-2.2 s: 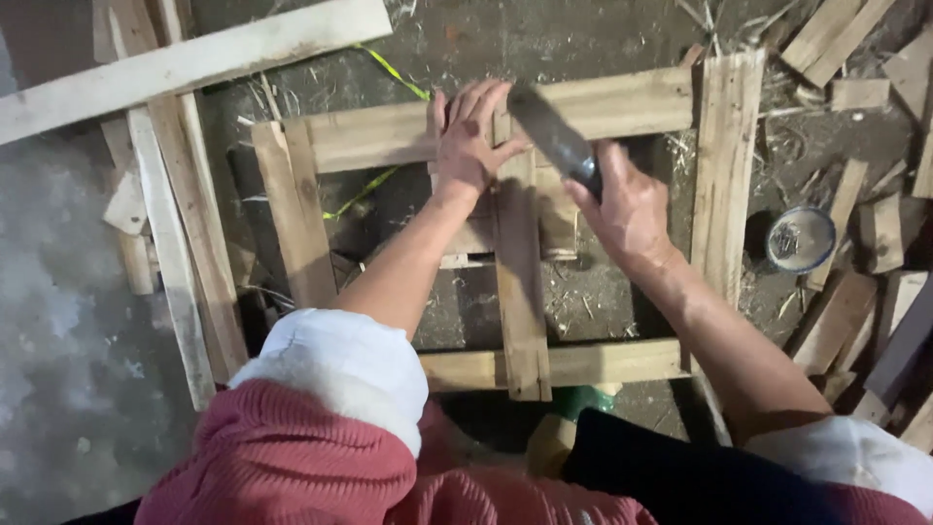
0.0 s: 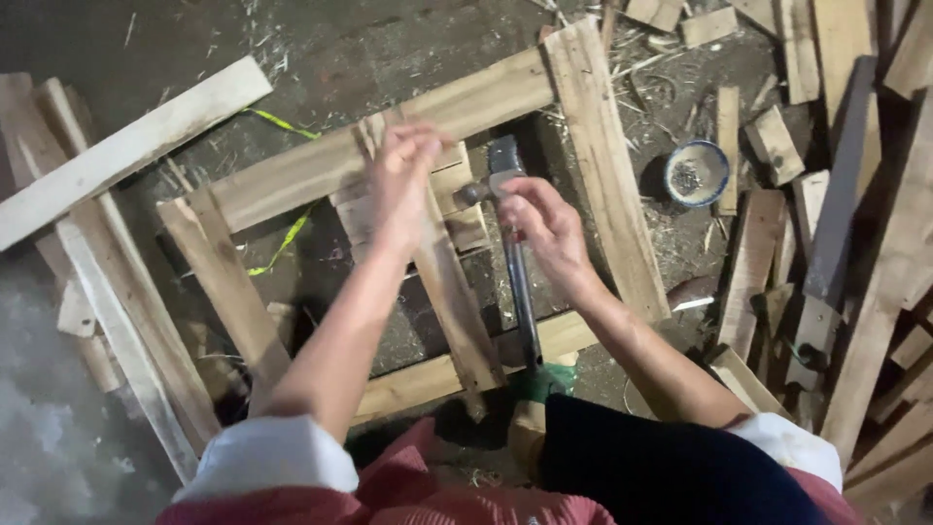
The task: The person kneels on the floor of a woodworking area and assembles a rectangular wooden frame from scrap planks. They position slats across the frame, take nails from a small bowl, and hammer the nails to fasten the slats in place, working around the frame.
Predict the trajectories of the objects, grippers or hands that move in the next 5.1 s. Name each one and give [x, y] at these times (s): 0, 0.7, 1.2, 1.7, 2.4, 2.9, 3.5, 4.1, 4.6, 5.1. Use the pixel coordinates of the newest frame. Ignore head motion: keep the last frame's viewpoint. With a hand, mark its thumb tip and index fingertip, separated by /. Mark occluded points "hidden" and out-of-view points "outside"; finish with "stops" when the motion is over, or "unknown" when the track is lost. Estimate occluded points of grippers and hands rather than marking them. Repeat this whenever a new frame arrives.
small metal nail: hidden hidden hidden hidden hidden hidden [716, 184] [503, 272] [476, 252] [370, 185]
left hand: [437, 137]/[451, 141] [480, 213]/[480, 189] [431, 254]/[432, 236] [430, 251]/[435, 238] [433, 255]/[437, 244] [435, 258]/[440, 246] [441, 259]/[444, 247] [504, 277]/[502, 275] [474, 259]/[473, 255] [374, 192]/[371, 182]
right hand: [516, 199]/[507, 190] [700, 181]/[698, 187] [673, 185]/[690, 173] [698, 167]/[698, 163] [704, 166]/[705, 167] [692, 175]/[693, 174] [720, 185]/[720, 183] [510, 278]/[510, 266] [514, 264]/[513, 252] [510, 266]/[502, 273]

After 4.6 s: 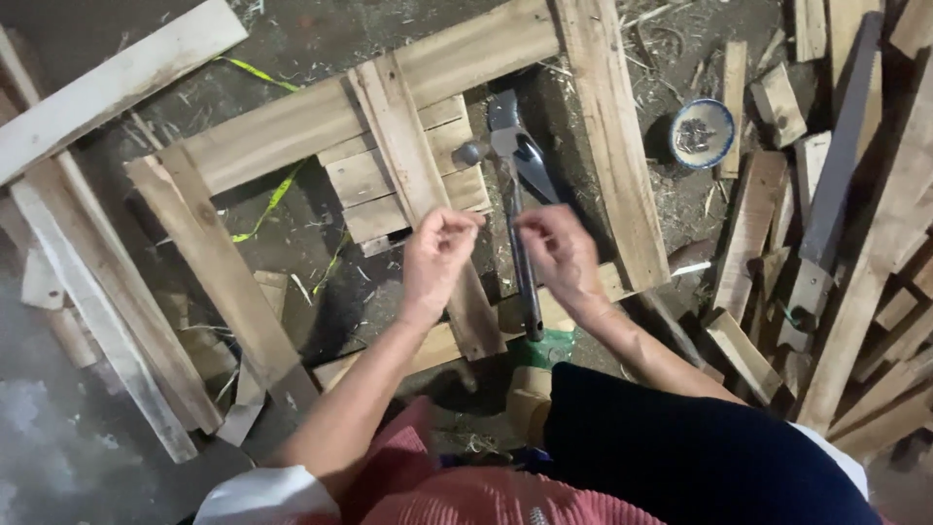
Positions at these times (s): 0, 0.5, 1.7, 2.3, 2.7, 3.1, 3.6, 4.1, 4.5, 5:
small metal nail: [480, 222] [368, 147] [381, 77] [378, 75] [379, 77] [375, 74] [377, 78] [378, 79] [389, 91] [375, 85]
left hand: [477, 230]/[476, 225] [373, 155]/[369, 144] [377, 77]/[378, 77] [376, 79]/[375, 79] [376, 83]/[377, 80] [374, 77]/[375, 78] [374, 82]/[376, 84] [376, 82]/[376, 86] [375, 100]/[378, 93] [374, 113]/[374, 95]
right hand: [518, 236]/[517, 223] [512, 237]/[504, 245] [448, 311]/[442, 239] [450, 311]/[444, 239] [453, 307]/[445, 236] [451, 305]/[446, 235] [452, 305]/[447, 236] [451, 295]/[447, 229] [416, 94]/[405, 87] [395, 85]/[389, 77]

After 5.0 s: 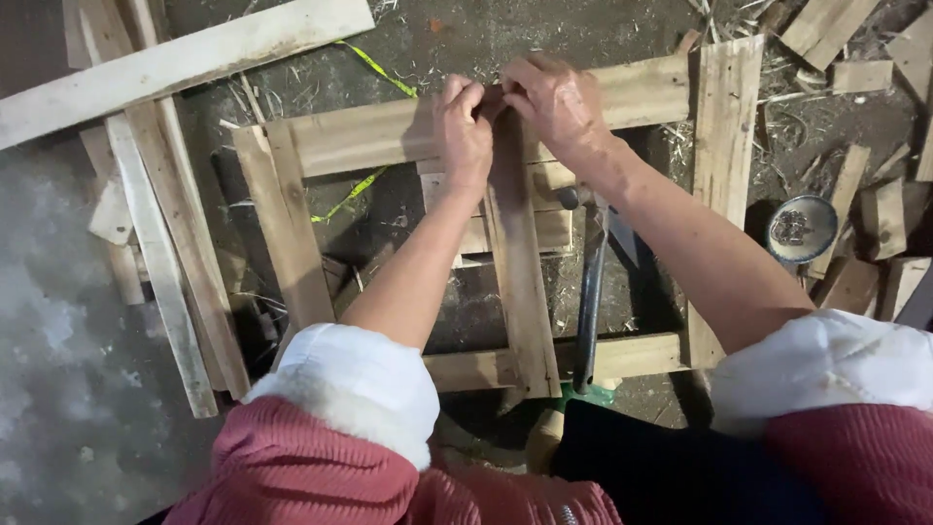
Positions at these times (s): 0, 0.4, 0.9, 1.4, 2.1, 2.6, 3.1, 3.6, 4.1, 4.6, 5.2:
claw hammer: [592, 270] [592, 270] [592, 270] [592, 270] [592, 270] [601, 271] [549, 132] [553, 119] [536, 134] [566, 135] [542, 130]
left hand: [480, 116]/[488, 99] [498, 112]/[481, 77] [505, 112]/[484, 77] [505, 109]/[485, 77] [499, 97]/[493, 96] [495, 100]/[496, 93] [488, 91]/[494, 93] [494, 95]/[495, 93] [482, 95]/[481, 94] [521, 129]/[486, 74] [524, 152]/[482, 74]
right hand: [517, 96]/[516, 87] [515, 86]/[517, 79] [510, 91]/[511, 84] [510, 90]/[508, 81] [558, 89]/[558, 72] [585, 261]/[582, 262] [560, 176]/[571, 127] [562, 162]/[578, 108] [560, 167]/[567, 122] [567, 179]/[585, 128] [561, 171]/[576, 117]

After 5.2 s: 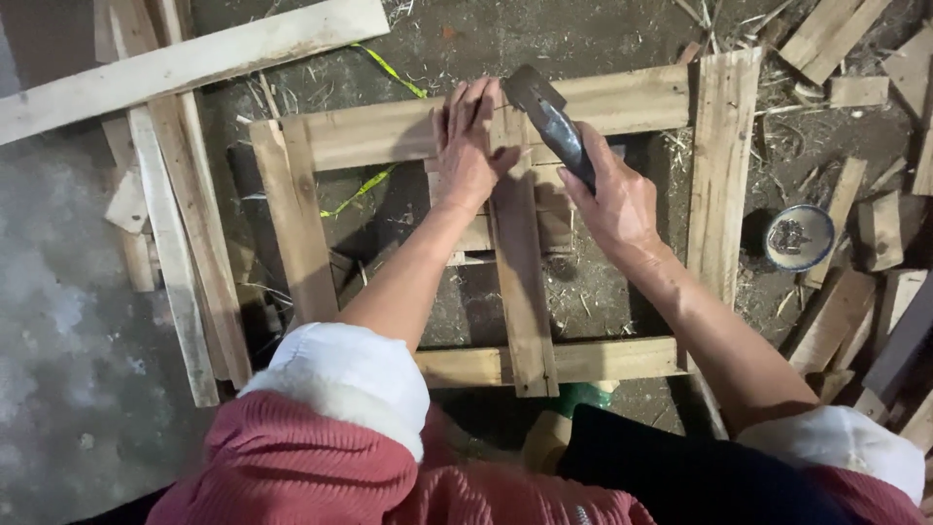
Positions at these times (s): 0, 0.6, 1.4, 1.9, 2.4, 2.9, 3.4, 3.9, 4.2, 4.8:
claw hammer: [554, 128] [555, 119] [591, 121] [599, 238] [589, 244] [593, 231] [594, 230] [588, 225] [601, 175] [598, 170]
rectangular wooden frame: [518, 248] [518, 248] [518, 248] [518, 248] [519, 233] [518, 226] [519, 221] [517, 231] [521, 235] [512, 237]
small slatted wooden support block: [493, 206] [493, 206] [493, 206] [493, 206] [501, 194] [496, 185] [495, 182] [492, 158] stops
left hand: [533, 156]/[497, 80] [527, 149]/[497, 82] [528, 152]/[503, 79] [522, 145]/[504, 73] [521, 140]/[503, 69] [517, 138]/[502, 66] [516, 139]/[501, 61] [523, 141]/[506, 71] [520, 129]/[512, 65] [516, 109]/[505, 105]
right hand: [569, 171]/[584, 120] [572, 167]/[585, 112] [592, 168]/[611, 127] [580, 251]/[579, 232] [570, 253]/[568, 238] [573, 238]/[569, 220] [574, 238]/[571, 219] [570, 233]/[567, 213] [581, 203]/[604, 166] [585, 196]/[601, 186]

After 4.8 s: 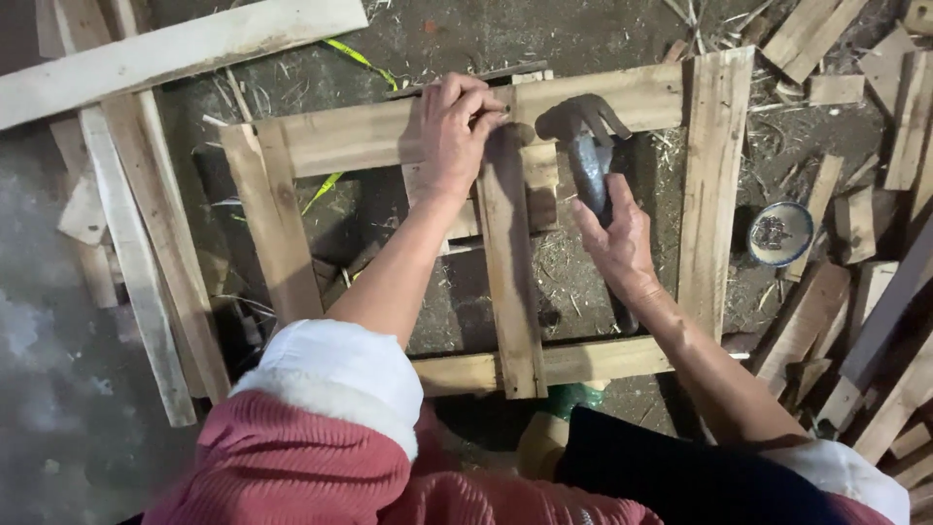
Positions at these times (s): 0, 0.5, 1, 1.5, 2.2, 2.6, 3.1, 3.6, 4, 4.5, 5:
claw hammer: [592, 178] [585, 158] [552, 141] [572, 146] [561, 141] [573, 156] [546, 142] [553, 140] [541, 139] [591, 240] [576, 241]
left hand: [507, 113]/[496, 108] [505, 113]/[497, 109] [505, 111]/[496, 101] [490, 120]/[491, 104] [499, 118]/[492, 111] [488, 110]/[489, 101] [497, 110]/[489, 108] [496, 108]/[490, 109] [488, 117]/[492, 105] [500, 115]/[492, 87] [500, 107]/[497, 85]
right hand: [578, 203]/[594, 192] [573, 192]/[591, 184] [556, 178]/[571, 157] [564, 182]/[582, 167] [558, 182]/[580, 158] [560, 190]/[578, 169] [551, 182]/[567, 155] [554, 180]/[574, 148] [555, 178]/[572, 157] [569, 235]/[572, 211] [564, 236]/[554, 215]

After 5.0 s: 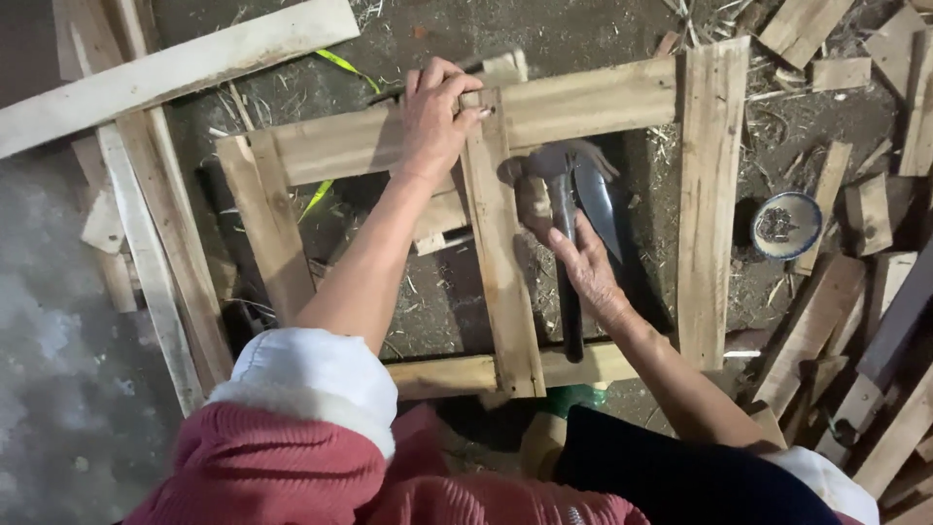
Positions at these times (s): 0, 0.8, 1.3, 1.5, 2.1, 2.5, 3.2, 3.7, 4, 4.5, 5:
claw hammer: [564, 238] [562, 159] [541, 150] [534, 142] [545, 154] [532, 150] [547, 119] [544, 114] [551, 141] [544, 165] [540, 170]
small slatted wooden support block: [464, 155] [453, 137] stops
left hand: [484, 110]/[479, 89] [497, 115]/[489, 106] [499, 105]/[483, 110] [495, 107]/[480, 94] [500, 157]/[483, 88] [499, 150]/[481, 87] [501, 145]/[480, 84] [500, 148]/[480, 86] [502, 146]/[481, 85] [487, 161]/[479, 86] [482, 137]/[476, 87]
right hand: [551, 234]/[541, 213] [551, 180]/[564, 168] [540, 179]/[559, 158] [536, 176]/[557, 154] [535, 186]/[558, 166] [537, 187]/[559, 169] [537, 165]/[561, 133] [541, 155]/[566, 107] [535, 168]/[559, 147] [542, 185]/[565, 160] [537, 185]/[562, 165]

